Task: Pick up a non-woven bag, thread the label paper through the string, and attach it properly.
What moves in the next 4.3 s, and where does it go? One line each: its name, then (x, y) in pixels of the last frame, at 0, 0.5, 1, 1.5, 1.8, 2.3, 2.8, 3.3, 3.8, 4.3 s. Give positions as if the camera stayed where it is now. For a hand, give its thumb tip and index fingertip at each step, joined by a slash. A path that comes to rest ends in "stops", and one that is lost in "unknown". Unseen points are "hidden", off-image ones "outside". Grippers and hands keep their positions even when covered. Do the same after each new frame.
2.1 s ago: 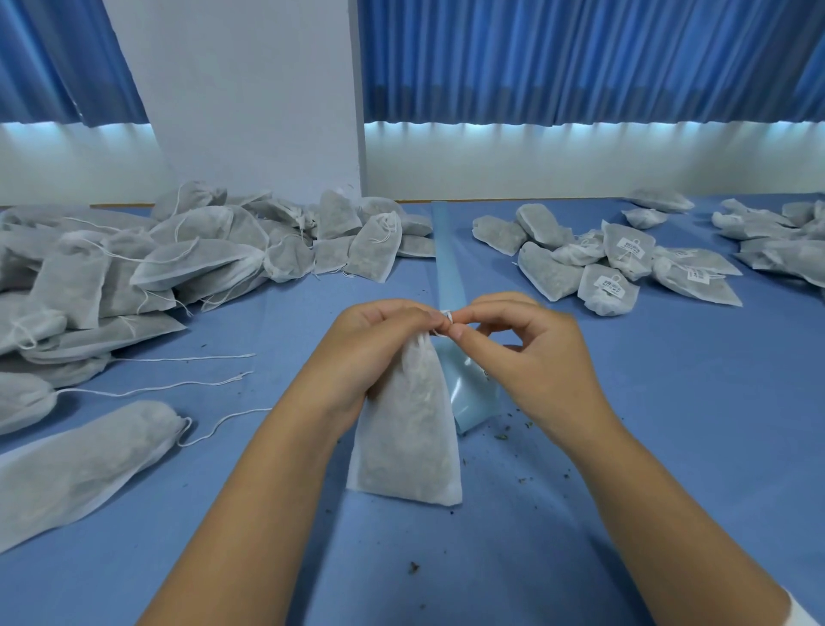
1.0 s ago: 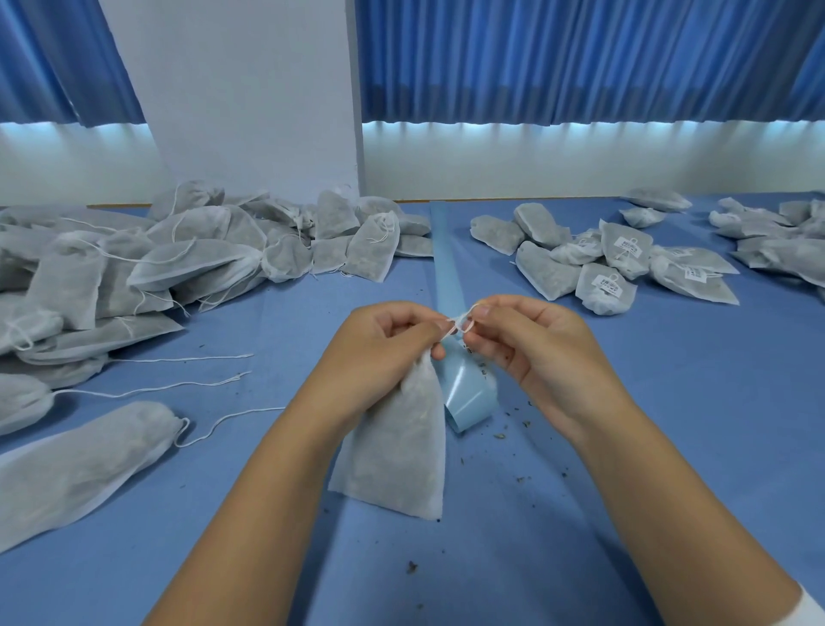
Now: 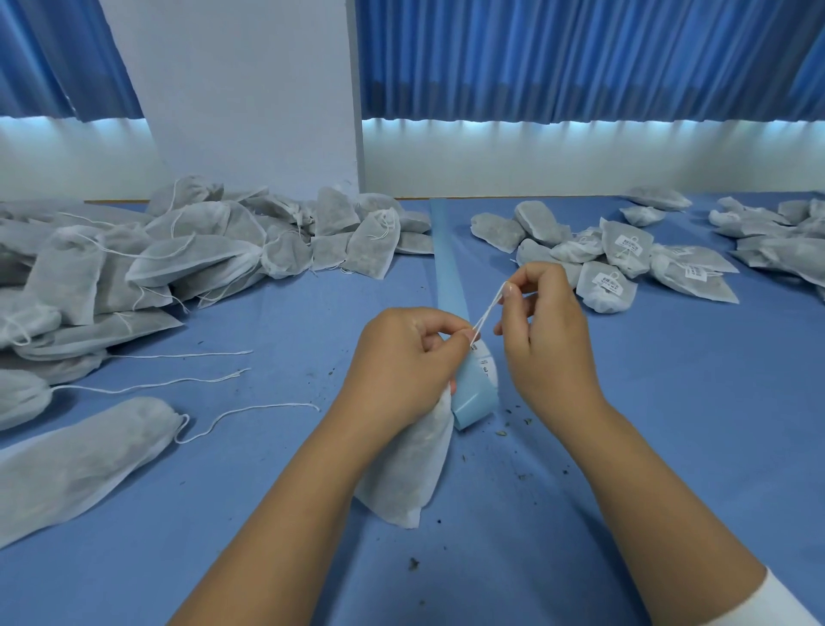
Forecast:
white non-woven drawstring bag: (410, 449) (423, 405) (397, 340) (411, 323) (396, 310) (379, 272) (405, 292) (409, 294) (407, 297) (395, 282)
light blue roll of barcode labels: (473, 390) (473, 390) (464, 378) (456, 369) (453, 364) (442, 369) (435, 383) (430, 383) (431, 384) (453, 402)
white barcode label: hidden hidden hidden hidden hidden (443, 352) (437, 364) (438, 366) (440, 365) (497, 301)
left hand: (466, 325)/(480, 341) (423, 338)/(436, 309) (372, 272)/(378, 319) (430, 327)/(432, 320) (391, 303)/(394, 301) (354, 260)/(377, 256) (381, 280)/(407, 287) (386, 280)/(412, 292) (383, 284)/(406, 289) (382, 274)/(382, 270)
right hand: (507, 284)/(508, 289) (502, 285)/(502, 289) (435, 344)/(428, 345) (443, 345)/(438, 342) (470, 351)/(476, 309) (440, 348)/(448, 326) (446, 353)/(435, 345) (447, 354)/(441, 336) (450, 348)/(447, 351) (504, 302)/(512, 298)

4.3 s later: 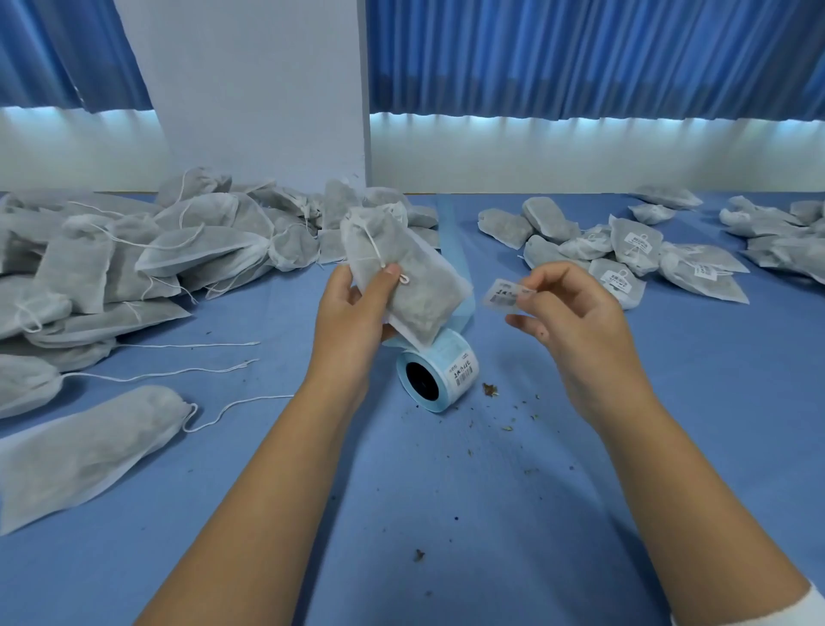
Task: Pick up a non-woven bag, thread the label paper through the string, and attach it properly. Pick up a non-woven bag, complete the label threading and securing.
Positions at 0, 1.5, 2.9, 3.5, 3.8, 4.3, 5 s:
white non-woven drawstring bag: (404, 275) (441, 305) (459, 315) (441, 301) (454, 294) (580, 229) (580, 229)
white barcode label: (507, 296) (472, 292) (469, 304) (443, 279) (453, 273) hidden hidden
left hand: (390, 267)/(390, 263) (467, 310)/(449, 288) (442, 275)/(459, 299) (427, 278)/(432, 297) (397, 272)/(403, 292) (369, 289)/(374, 293) (346, 307)/(354, 310)
right hand: (513, 297)/(522, 293) (486, 294)/(496, 259) (486, 294)/(473, 289) (472, 309)/(492, 264) (495, 290)/(481, 278) (469, 278)/(450, 274) (387, 260)/(383, 251)

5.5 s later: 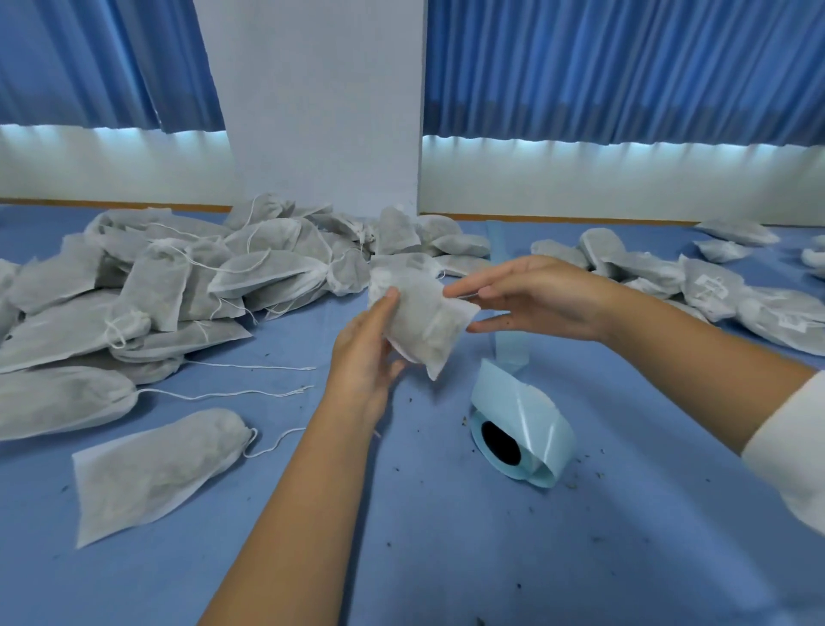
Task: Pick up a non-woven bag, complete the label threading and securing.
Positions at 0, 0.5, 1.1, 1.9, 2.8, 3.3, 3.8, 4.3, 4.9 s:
white non-woven drawstring bag: (420, 316) (417, 335) (432, 349) (437, 409) (412, 397) (452, 436) (449, 422) (454, 420) (453, 429)
left hand: (396, 295)/(406, 299) (426, 318)/(417, 274) (443, 354)/(448, 277) (497, 345)/(495, 365) (460, 329)/(482, 324) (497, 350)/(513, 358) (485, 341)/(494, 354) (501, 341)/(493, 353) (492, 356)/(494, 372)
right hand: (475, 300)/(447, 297) (424, 304)/(444, 300) (500, 313)/(484, 303) (525, 307)/(519, 292) (474, 341)/(466, 345) (513, 313)/(514, 288) (489, 346)/(515, 334) (504, 334)/(526, 333) (499, 361)/(477, 338)

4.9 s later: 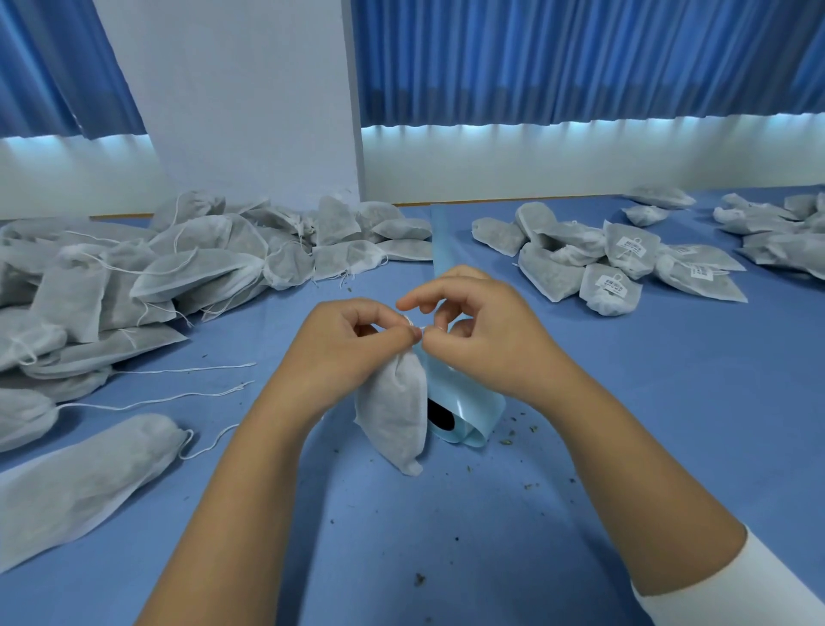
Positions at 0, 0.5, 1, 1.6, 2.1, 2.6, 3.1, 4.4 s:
white non-woven drawstring bag: (392, 404) (391, 400) (392, 401) (385, 395) (387, 398) (385, 406) (401, 394) (377, 327)
left hand: (417, 327)/(416, 341) (411, 325)/(416, 338) (419, 320)/(426, 327) (412, 314)/(415, 314) (401, 322)/(429, 336) (414, 304)/(423, 318) (408, 291)/(431, 318) (366, 292)/(359, 288)
right hand: (423, 331)/(396, 310) (427, 325)/(414, 330) (424, 326)/(430, 317) (424, 308)/(420, 306) (429, 304)/(421, 306) (447, 281)/(447, 285) (464, 267)/(461, 270) (454, 325)/(436, 288)

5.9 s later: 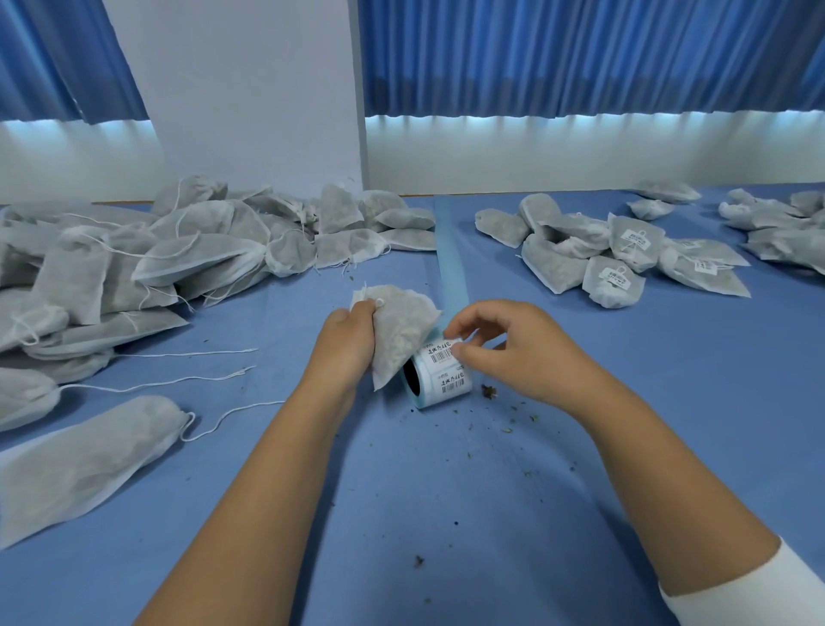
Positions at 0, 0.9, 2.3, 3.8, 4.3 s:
white non-woven drawstring bag: (400, 329) (398, 328) (398, 333) (436, 339) (438, 339)
light blue roll of barcode labels: (438, 374) (436, 373) (450, 386) stops
white barcode label: (442, 354) (442, 353) (471, 305) (449, 303) (444, 303)
left hand: (369, 299)/(378, 318) (369, 300)/(382, 319) (370, 302)/(380, 319) (455, 336)/(433, 305) (431, 277)/(438, 304)
right hand: (453, 346)/(444, 335) (452, 342)/(439, 326) (491, 292)/(487, 300) (467, 293)/(464, 303) (454, 300)/(467, 295)

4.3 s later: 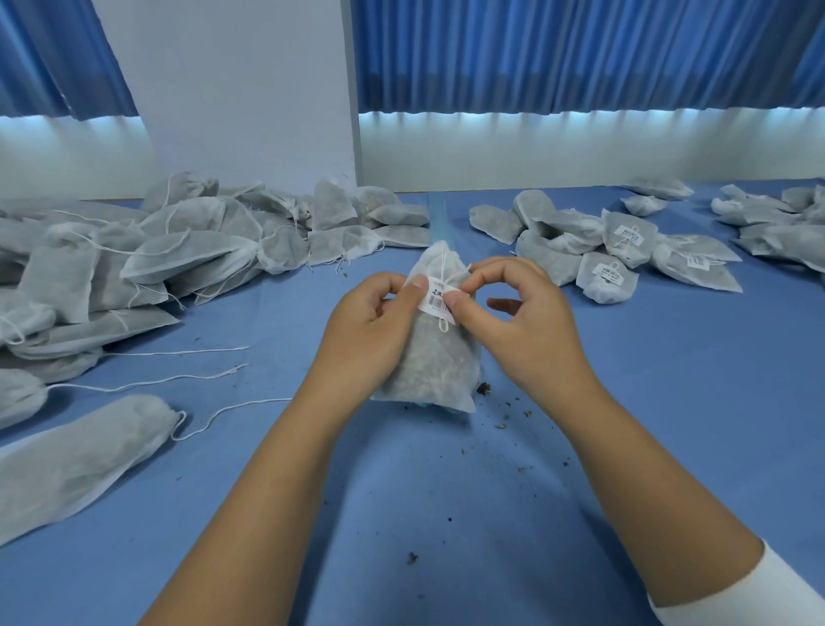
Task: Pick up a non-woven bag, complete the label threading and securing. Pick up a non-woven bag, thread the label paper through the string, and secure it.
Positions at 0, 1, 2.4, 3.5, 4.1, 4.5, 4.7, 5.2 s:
white non-woven drawstring bag: (432, 336) (428, 320) (621, 231) stops
white non-woven drawstring bag: (343, 243) (343, 243) (336, 241) (346, 332) (328, 382) (331, 357) (321, 350) (361, 380)
white barcode label: (438, 299) (420, 281) (620, 229) stops
left hand: (424, 273)/(431, 300) (394, 266)/(398, 299) (301, 305)/(311, 302) (354, 285)/(364, 266) (413, 318)/(410, 329) (375, 290)/(380, 300) (349, 266)/(357, 277) (403, 289)/(414, 302)
right hand: (447, 296)/(460, 290) (443, 300)/(468, 264) (386, 251)/(374, 245) (372, 265)/(357, 251) (430, 273)/(422, 270) (440, 328)/(438, 336) (474, 332)/(469, 340) (421, 306)/(411, 289)

